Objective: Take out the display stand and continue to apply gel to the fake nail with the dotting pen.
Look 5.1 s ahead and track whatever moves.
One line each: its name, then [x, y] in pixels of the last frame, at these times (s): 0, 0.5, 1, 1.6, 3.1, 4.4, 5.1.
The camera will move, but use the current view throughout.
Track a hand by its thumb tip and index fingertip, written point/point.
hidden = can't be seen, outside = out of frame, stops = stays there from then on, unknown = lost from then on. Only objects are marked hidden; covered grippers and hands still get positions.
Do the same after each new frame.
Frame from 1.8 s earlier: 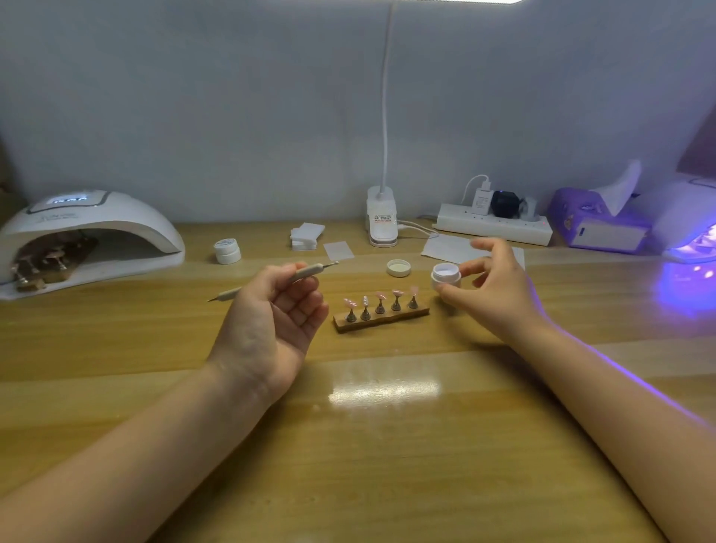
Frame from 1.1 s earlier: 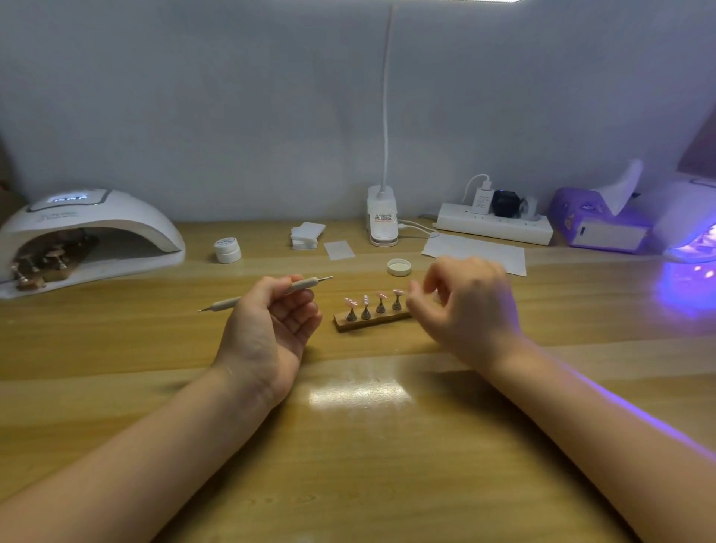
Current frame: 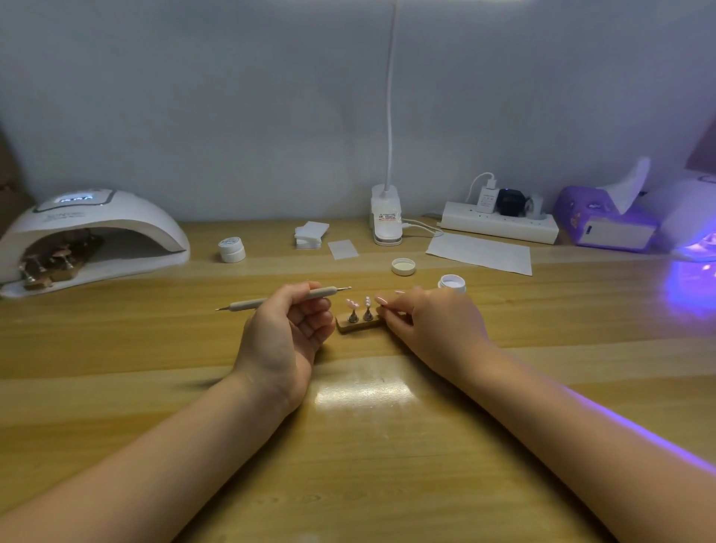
white double-ended dotting pen: [283, 299] [282, 288] [308, 301] [309, 302] [308, 302] [308, 307] [310, 307]
left hand: [308, 285]/[323, 284] [312, 272]/[334, 273] [347, 294]/[355, 287] [346, 295]/[356, 288] [346, 293]/[356, 291] stops

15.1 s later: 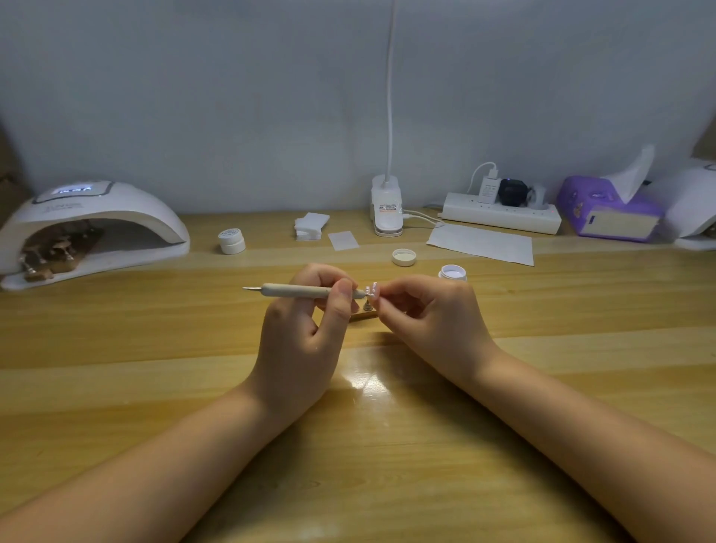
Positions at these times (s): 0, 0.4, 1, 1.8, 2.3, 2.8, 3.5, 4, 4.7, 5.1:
white double-ended dotting pen: [307, 291] [302, 289] [305, 289] [304, 289] [290, 282] [293, 284] [291, 284] [290, 283] [297, 274] [275, 259]
small open white gel jar: [452, 273] [452, 273] [452, 273] [452, 273] [452, 273] [452, 273] [452, 273] [449, 253] [364, 289] [366, 285]
left hand: [347, 279]/[356, 284] [341, 276]/[350, 281] [346, 276]/[355, 284] [344, 275]/[356, 277] [327, 266]/[338, 269] [329, 268]/[343, 272] [329, 270]/[341, 273] [328, 269]/[341, 269] [338, 264]/[342, 269] [316, 240]/[327, 249]
right hand: [376, 295]/[372, 293] [375, 298]/[371, 292] [376, 298]/[370, 290] [373, 301]/[367, 290] [382, 293]/[381, 292] [385, 296]/[384, 293] [443, 284]/[467, 229] [435, 261]/[469, 196] [357, 317]/[366, 213] [358, 309]/[379, 206]

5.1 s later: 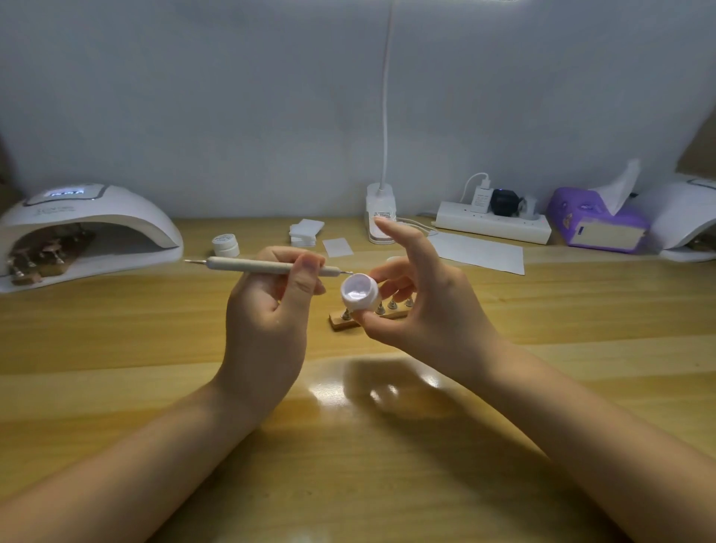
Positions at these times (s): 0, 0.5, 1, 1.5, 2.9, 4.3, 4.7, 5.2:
white double-ended dotting pen: [270, 266] [268, 252] [273, 263] [279, 281] [288, 291] stops
small open white gel jar: [360, 293] [359, 292] [376, 278] [443, 282] stops
small metal stand with pink fake nail: [393, 303] [393, 303] [393, 303] [393, 303] [395, 296] [397, 292] [395, 290] [370, 289]
left hand: [311, 249]/[322, 257] [298, 236]/[313, 236] [312, 255]/[327, 240] [315, 271]/[325, 263] [323, 282]/[332, 278] [325, 283]/[335, 280] [327, 283]/[335, 279] [329, 278]/[333, 276]
right hand: [352, 317]/[373, 215] [345, 316]/[384, 219] [359, 299]/[401, 212] [432, 288]/[466, 235] [393, 295]/[392, 303] [394, 296]/[389, 292] [395, 292]/[390, 284] [371, 302]/[366, 291]

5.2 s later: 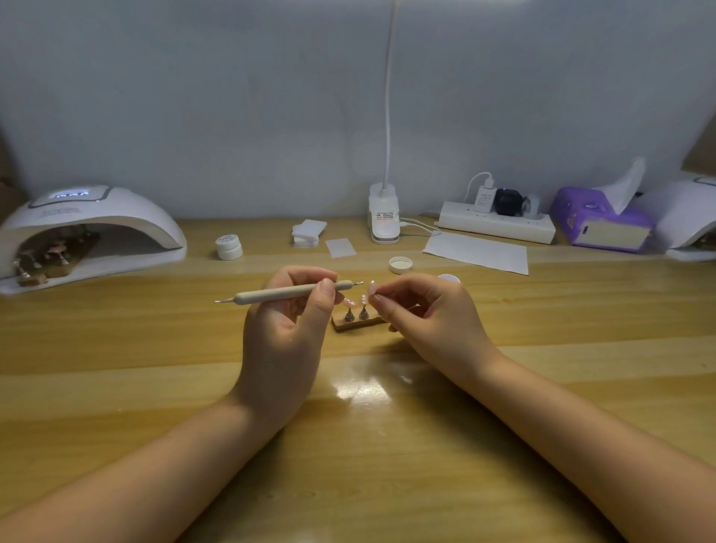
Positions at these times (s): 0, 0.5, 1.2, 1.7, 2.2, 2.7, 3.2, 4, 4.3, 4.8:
white double-ended dotting pen: [290, 292] [297, 300] stops
left hand: [332, 279]/[335, 276] [334, 287]/[347, 278] [338, 289]/[350, 284] [338, 288]/[349, 281] [339, 287]/[349, 283] [336, 284]/[345, 273] [342, 293]/[353, 286] stops

